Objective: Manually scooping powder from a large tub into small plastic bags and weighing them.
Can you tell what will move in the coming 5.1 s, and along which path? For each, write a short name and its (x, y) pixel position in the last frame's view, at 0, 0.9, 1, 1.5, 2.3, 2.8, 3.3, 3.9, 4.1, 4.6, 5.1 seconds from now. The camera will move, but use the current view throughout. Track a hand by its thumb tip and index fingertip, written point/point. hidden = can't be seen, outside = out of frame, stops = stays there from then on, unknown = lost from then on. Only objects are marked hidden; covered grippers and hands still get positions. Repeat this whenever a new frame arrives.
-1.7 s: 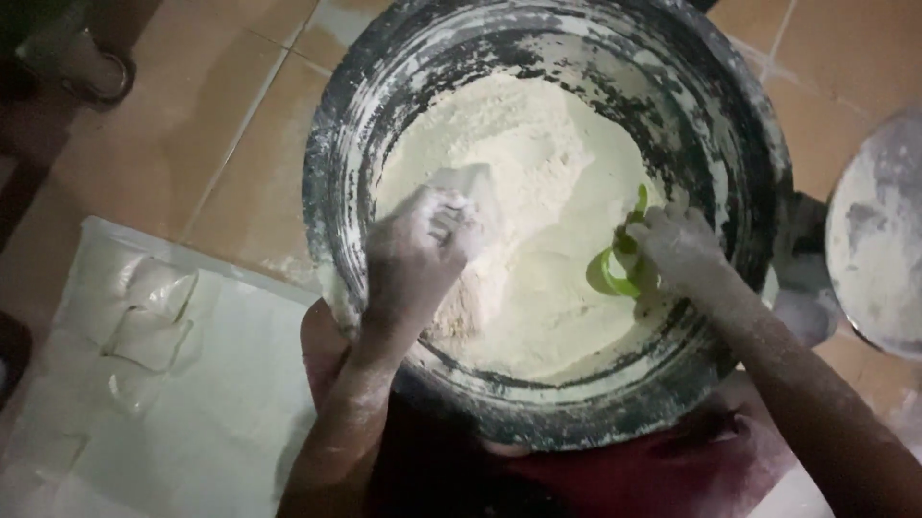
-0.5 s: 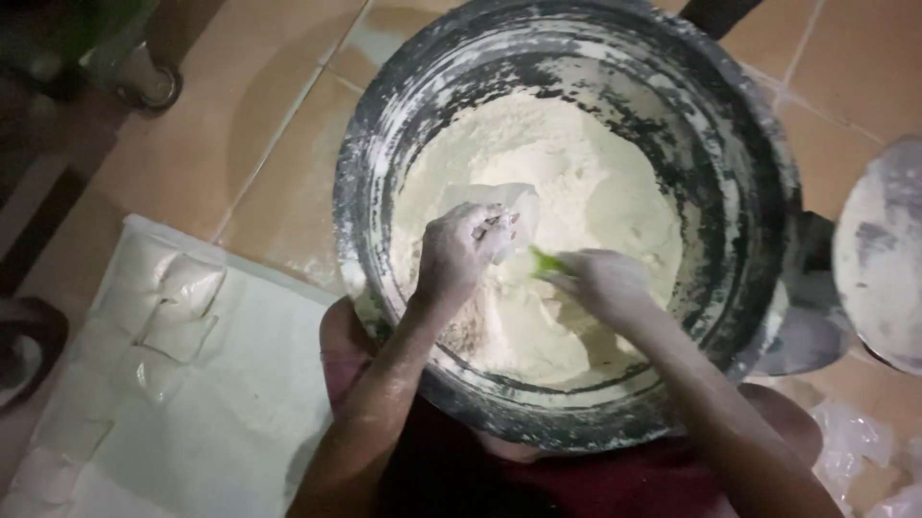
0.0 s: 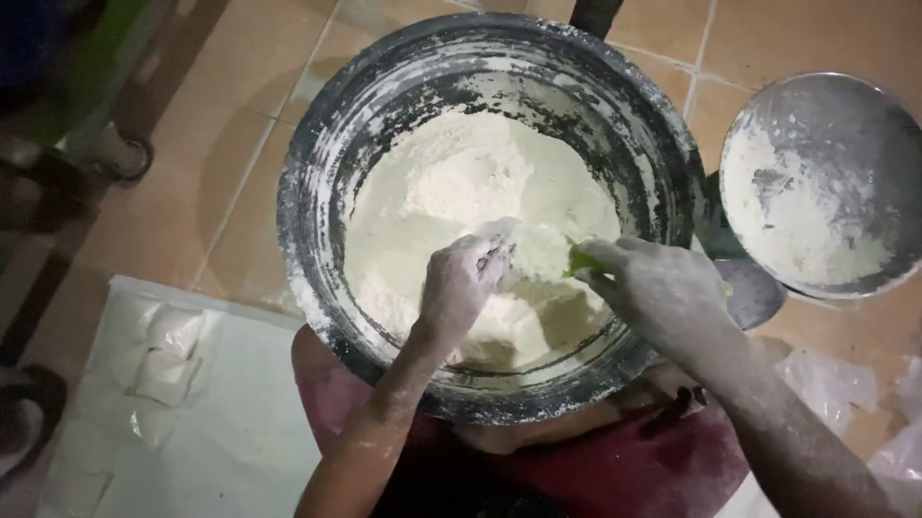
green plastic scoop: (573, 259) (606, 229) (619, 250) (527, 328) (574, 276) (615, 233) (526, 286) (526, 286) (530, 288) (539, 291) (548, 294)
small clear plastic bag: (500, 248) (474, 259) (466, 259) (452, 275) (458, 283) (463, 278) (476, 283) (912, 171) (900, 187) (884, 224) (782, 218)
left hand: (505, 259)/(499, 256) (445, 262)/(439, 244) (439, 266)/(430, 246) (420, 286)/(419, 264) (438, 290)/(441, 291) (422, 283)/(429, 279) (451, 291)/(442, 266) outside outside (764, 189)/(748, 171) (423, 232)/(408, 212)
right hand: (586, 278)/(588, 269) (594, 246)/(621, 254) (580, 243)/(607, 250) (491, 330)/(489, 320) (487, 274)/(497, 278) (550, 246)/(563, 251) (507, 286)/(506, 284) outside outside outside (568, 297)/(558, 282)

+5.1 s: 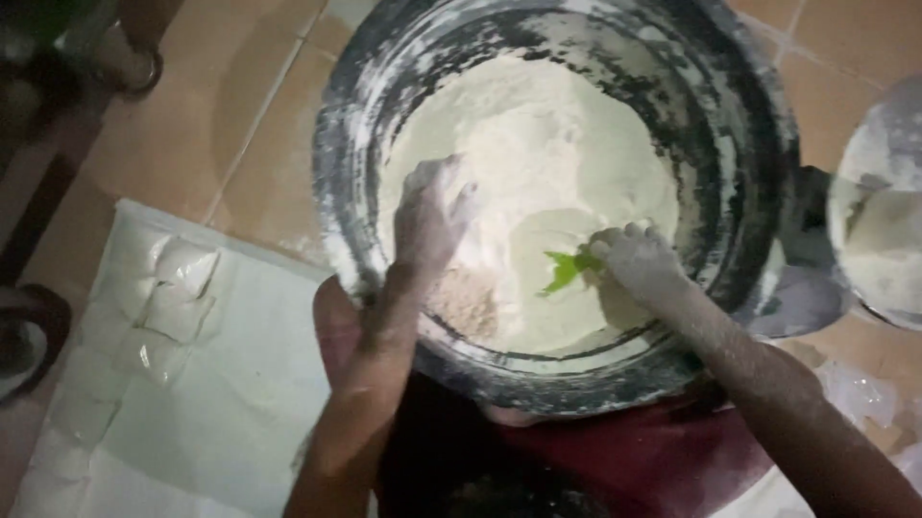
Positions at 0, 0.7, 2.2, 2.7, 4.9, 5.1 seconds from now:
green plastic scoop: (572, 266) (570, 268) outside (692, 252) hidden hidden
small clear plastic bag: (886, 230) (886, 230) outside outside (336, 380) (258, 444)
left hand: (477, 188)/(461, 164) (481, 197)/(475, 169) outside outside (351, 363)/(343, 333) (230, 493)/(257, 435)
right hand: (609, 272)/(600, 257) (606, 282)/(601, 256) outside outside (343, 400)/(324, 375) (319, 465)/(310, 439)

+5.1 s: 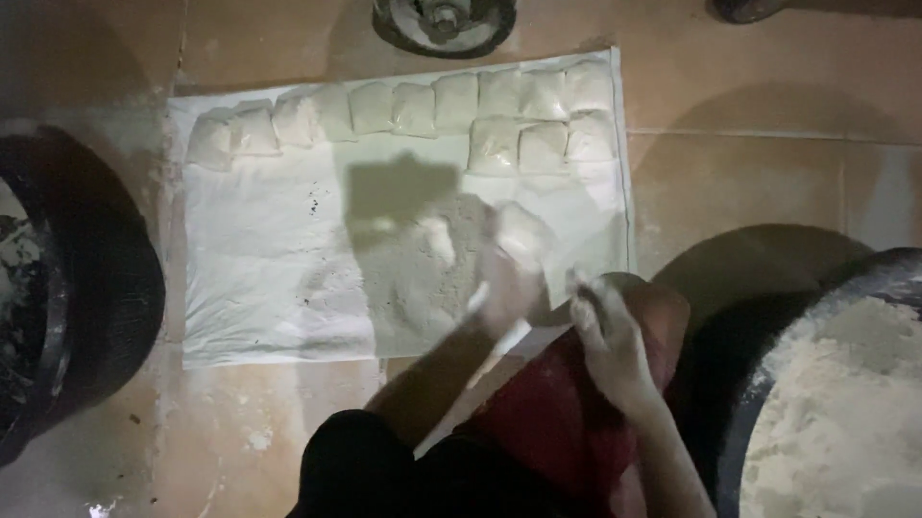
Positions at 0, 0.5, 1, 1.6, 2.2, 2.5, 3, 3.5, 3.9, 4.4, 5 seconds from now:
green plastic scoop: hidden outside outside outside outside outside outside outside outside outside (887, 472)
small clear plastic bag: (519, 235) (481, 126) stops
small clear plastic bag: hidden hidden hidden hidden outside outside outside (884, 508) (854, 452) outside (911, 426)
left hand: (454, 228)/(489, 222) (465, 140)/(453, 135) (647, 248)/(648, 245) outside outside outside outside (858, 489)/(844, 466) (849, 415)/(859, 413) (896, 387)/(905, 367) (887, 415)/(876, 395)
right hand: (578, 306)/(577, 284) (620, 393)/(624, 364) outside outside outside outside outside outside (855, 489)/(857, 496) outside (900, 509)/outside

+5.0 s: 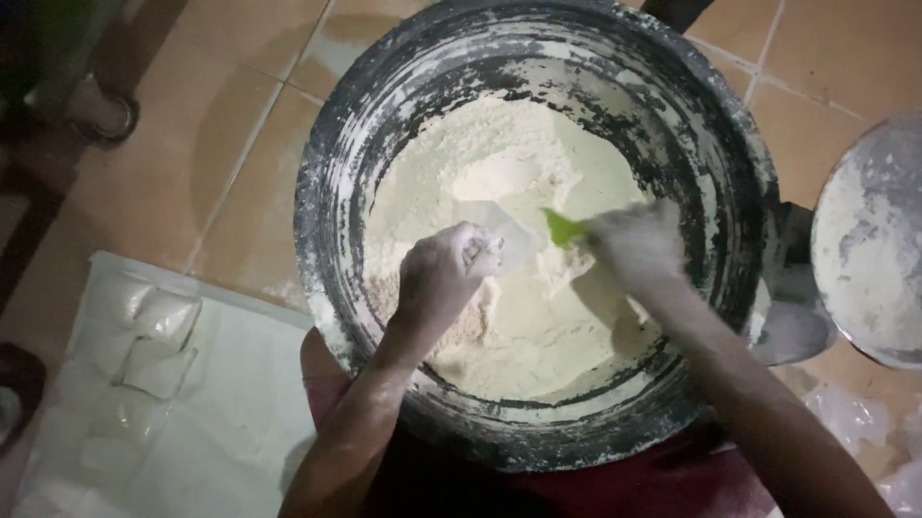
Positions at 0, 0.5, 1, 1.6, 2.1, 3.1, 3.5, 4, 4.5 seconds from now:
green plastic scoop: (569, 230) (603, 266) (576, 262) (596, 247) (610, 236) (537, 266) (542, 277) (547, 289) (591, 287)
small clear plastic bag: (501, 240) (494, 234) (510, 257) (496, 243) (485, 232) (481, 269) (458, 275) (492, 278) (622, 269)
left hand: (486, 254)/(472, 250) (486, 247)/(489, 231) (510, 266)/(518, 249) (490, 265)/(491, 264) (460, 235)/(455, 215) (463, 275)/(472, 254) (458, 273)/(465, 262) (465, 277)/(472, 263) (661, 235)/(628, 260)
right hand: (589, 248)/(600, 254) (636, 299)/(653, 284) (603, 291)/(603, 282) (516, 253)/(518, 272) (644, 253)/(643, 237) (552, 292)/(557, 279) (493, 286)/(480, 294) (535, 314)/(521, 280) (714, 332)/(730, 308)

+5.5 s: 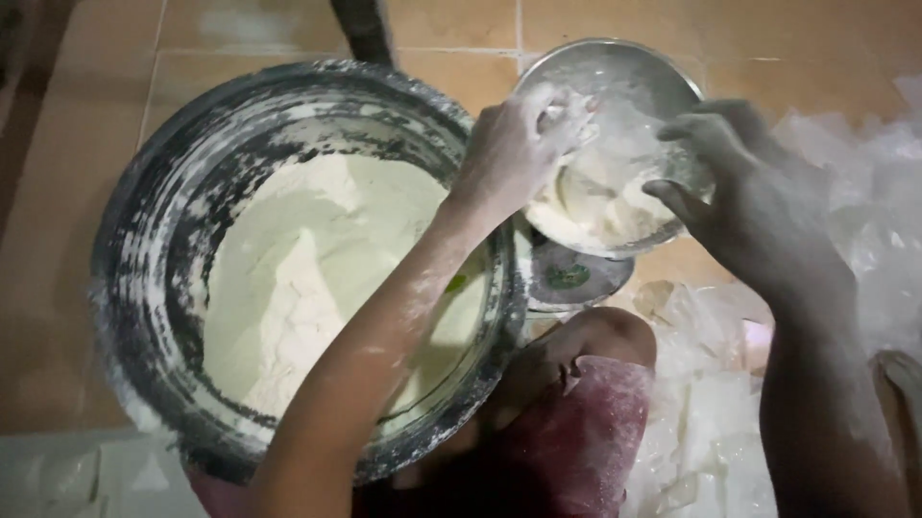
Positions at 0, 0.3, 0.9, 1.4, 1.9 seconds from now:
green plastic scoop: (455, 283) (455, 283) (431, 278) (644, 170) (728, 88)
left hand: (568, 122)/(563, 114) (379, 210)/(374, 186) (315, 272)/(314, 254) (464, 222)/(470, 188) (597, 27)/(644, 15)
right hand: (653, 190)/(674, 141) (492, 274)/(480, 250) (459, 287)/(460, 269) (692, 188)/(702, 174) (780, 103)/(821, 92)

